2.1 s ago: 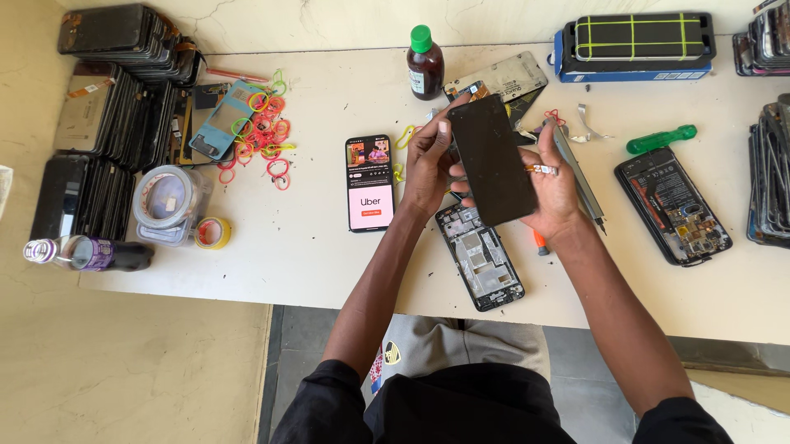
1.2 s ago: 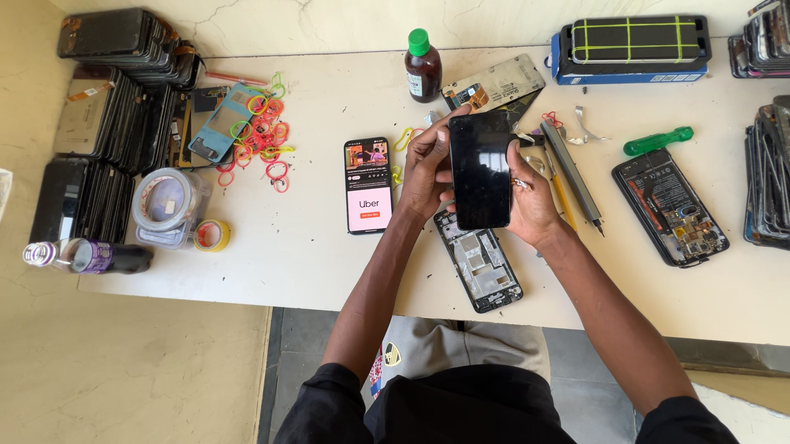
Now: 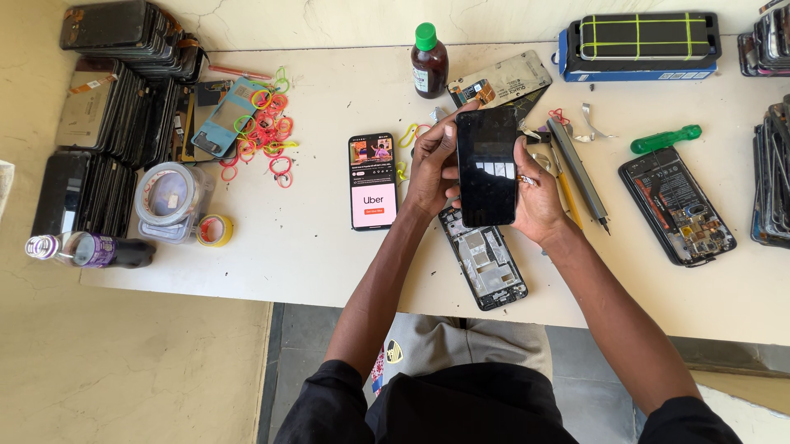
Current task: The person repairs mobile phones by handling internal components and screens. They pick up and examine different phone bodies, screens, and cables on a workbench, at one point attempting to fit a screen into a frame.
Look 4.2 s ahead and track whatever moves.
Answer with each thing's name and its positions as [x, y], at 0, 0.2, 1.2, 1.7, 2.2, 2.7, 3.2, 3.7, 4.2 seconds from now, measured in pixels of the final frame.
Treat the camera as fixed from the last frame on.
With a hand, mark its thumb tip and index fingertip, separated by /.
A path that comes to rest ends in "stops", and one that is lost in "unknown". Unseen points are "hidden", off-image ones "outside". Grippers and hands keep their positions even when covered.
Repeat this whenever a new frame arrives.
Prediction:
glossy black phone screen: [486, 166] [487, 168] [448, 162] [457, 172] [475, 188] [468, 180] [471, 183] stops
thin matte black sheet: [528, 101] [528, 101] [518, 110] [547, 112] [542, 111] [535, 113] [540, 111] [543, 110] [537, 115]
left hand: [452, 124]/[473, 103] [452, 124]/[476, 105] [402, 114]/[451, 89] [423, 113]/[486, 103] [457, 118]/[528, 128] [441, 114]/[499, 111] [451, 118]/[508, 129] [455, 120]/[507, 135] [460, 123]/[510, 141]
right hand: [526, 137]/[462, 149] [528, 137]/[462, 151] [512, 153]/[503, 120] [583, 117]/[580, 107] [548, 126]/[560, 98] [528, 135]/[534, 113] [521, 139]/[534, 122] [522, 137]/[539, 124] [518, 143]/[533, 122]

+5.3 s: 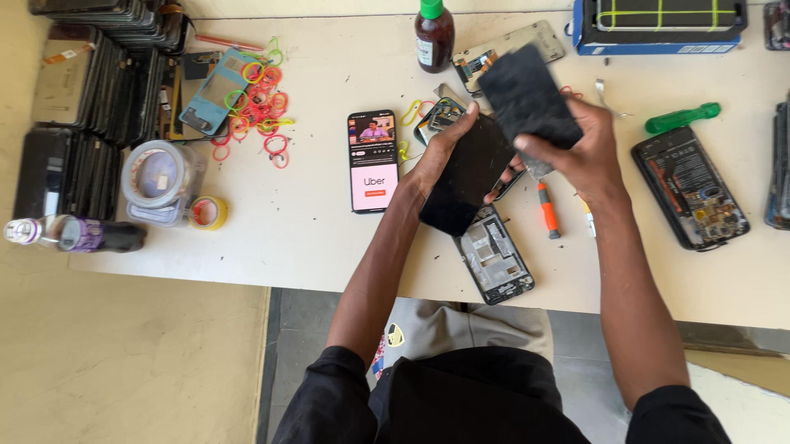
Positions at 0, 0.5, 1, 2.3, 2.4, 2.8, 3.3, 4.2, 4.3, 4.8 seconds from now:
thin matte black sheet: [531, 106] [547, 92] [548, 92] [542, 99] [541, 99] [538, 98] [540, 99] [531, 105] [527, 110] [527, 115]
left hand: [470, 99]/[515, 144] [462, 98]/[518, 121] [465, 99]/[518, 122] [470, 97]/[516, 127] [467, 96]/[513, 127] [461, 96]/[511, 125] stops
right hand: [517, 143]/[524, 120] [528, 124]/[542, 102] [530, 126]/[544, 103] [525, 137]/[537, 110] [524, 136]/[536, 109] [520, 138]/[531, 107] [519, 136]/[532, 104] [515, 145]/[529, 103] [513, 149]/[526, 103] [515, 155]/[525, 110]

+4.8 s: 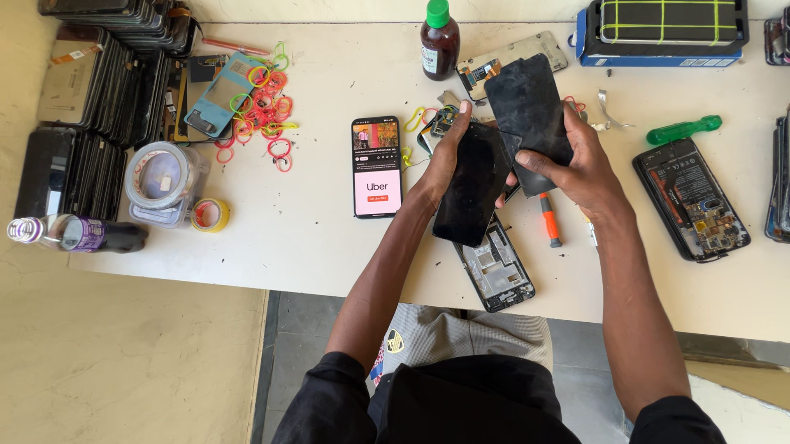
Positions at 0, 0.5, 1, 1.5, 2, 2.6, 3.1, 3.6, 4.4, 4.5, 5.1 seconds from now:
glossy black phone screen: [474, 184] [473, 189] [471, 189] [470, 189] [469, 189] [466, 188] [480, 186] [487, 177] [493, 168] [493, 168] [485, 167]
thin matte black sheet: [528, 122] [528, 120] [526, 118] [527, 122] [527, 121] [526, 123] [532, 116] [547, 107] [556, 98] [554, 100] [540, 108]
left hand: [461, 99]/[515, 137] [467, 105]/[515, 149] [465, 106]/[515, 145] [468, 106]/[511, 157] [467, 104]/[511, 158] [467, 103]/[514, 143] [482, 112]/[515, 142] [463, 97]/[519, 125] [474, 108]/[522, 138] [473, 109]/[520, 140] [465, 106]/[513, 130]
right hand: [515, 162]/[526, 117] [515, 156]/[535, 102] [511, 154]/[551, 87] [515, 161]/[550, 92] [518, 161]/[555, 93] [514, 166]/[543, 92] [514, 152]/[534, 99] [524, 144]/[544, 100] [530, 136]/[554, 94] [531, 138]/[552, 95] [523, 149]/[550, 95]

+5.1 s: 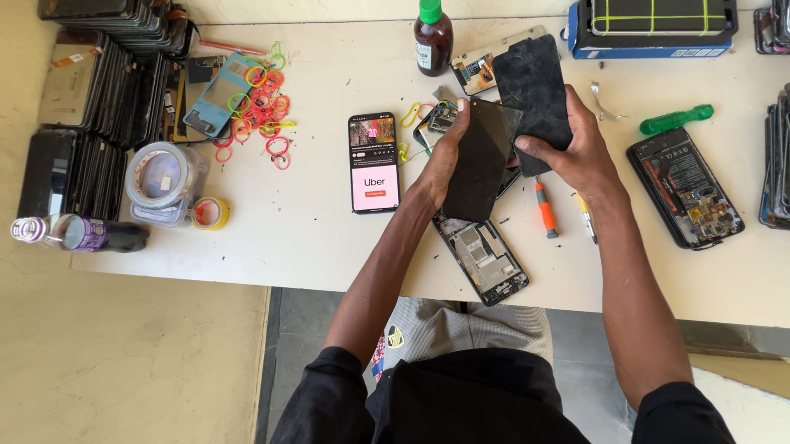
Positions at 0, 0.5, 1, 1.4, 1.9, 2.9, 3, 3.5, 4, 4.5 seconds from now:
left hand: [459, 101]/[507, 125] [459, 101]/[507, 127] [455, 99]/[505, 130] [456, 99]/[504, 130] [456, 100]/[504, 129] [450, 104]/[492, 122] [450, 103]/[492, 121] [448, 103]/[494, 127] [441, 100]/[487, 118] [445, 100]/[495, 124]
right hand: [517, 144]/[542, 90] [517, 143]/[528, 94] [515, 141]/[524, 102] [514, 142]/[521, 108] [514, 142]/[520, 105] [505, 151]/[532, 85] [506, 153]/[529, 86] [510, 156]/[542, 88] [505, 157]/[532, 90] [508, 145]/[521, 103]

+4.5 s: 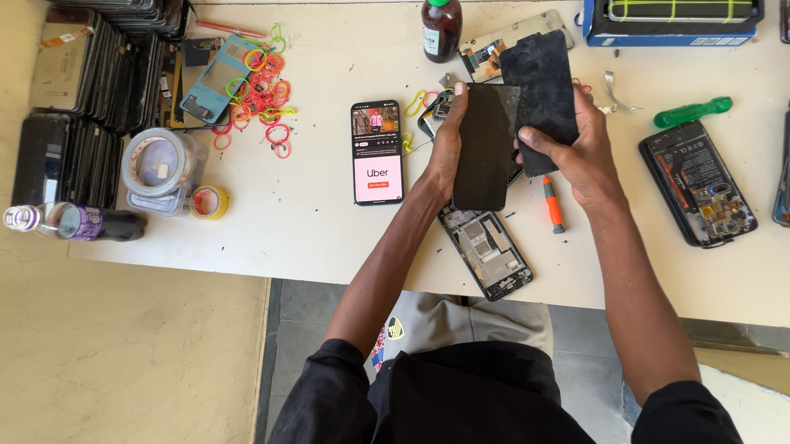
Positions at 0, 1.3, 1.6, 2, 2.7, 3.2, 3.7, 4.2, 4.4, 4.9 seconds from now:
thin matte black sheet: [541, 101] [543, 107] [544, 114] [541, 115] [542, 118] [543, 124] [544, 126] stops
left hand: [455, 85]/[506, 112] [497, 101]/[502, 111] [508, 115]/[506, 115] [509, 118]/[506, 114] [495, 104]/[502, 114] [496, 110]/[500, 111] [496, 110]/[495, 114] [497, 108]/[500, 115] [498, 109]/[501, 116] [471, 91]/[508, 104]
right hand: [519, 134]/[534, 90] [526, 123]/[530, 109] [524, 133]/[528, 130] [523, 133]/[525, 127] [518, 139]/[525, 136] [517, 144]/[524, 138] [517, 147]/[522, 131] [519, 146]/[522, 129] [519, 147]/[522, 129] [523, 143]/[530, 128]

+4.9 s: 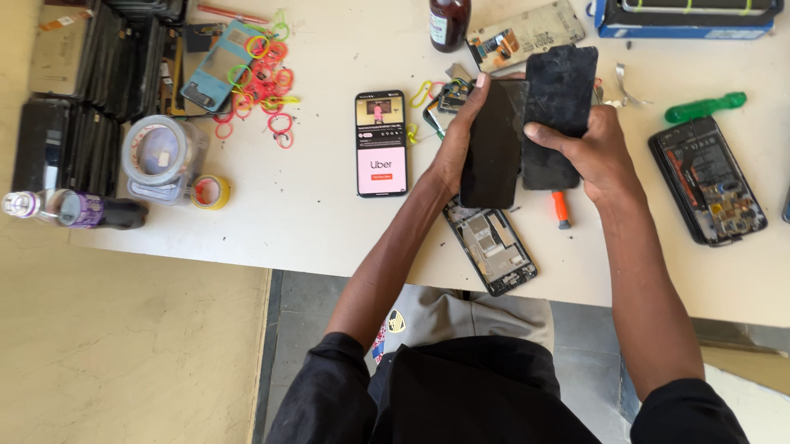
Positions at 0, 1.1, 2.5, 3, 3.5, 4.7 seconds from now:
glossy black phone screen: [492, 143] [487, 165] [488, 172] [487, 171] [487, 170] [479, 173]
thin matte black sheet: [558, 117] [563, 121] [563, 107] [566, 102] [564, 96] [558, 99]
left hand: [478, 79]/[515, 94] [498, 93]/[532, 122] [510, 115]/[522, 129] [506, 113]/[518, 122] [502, 110]/[515, 111] [500, 101]/[526, 128]
right hand: [530, 135]/[537, 119] [545, 122]/[553, 108] [540, 104]/[550, 99] [536, 127]/[544, 109] [533, 119]/[542, 104] [526, 120]/[536, 107]

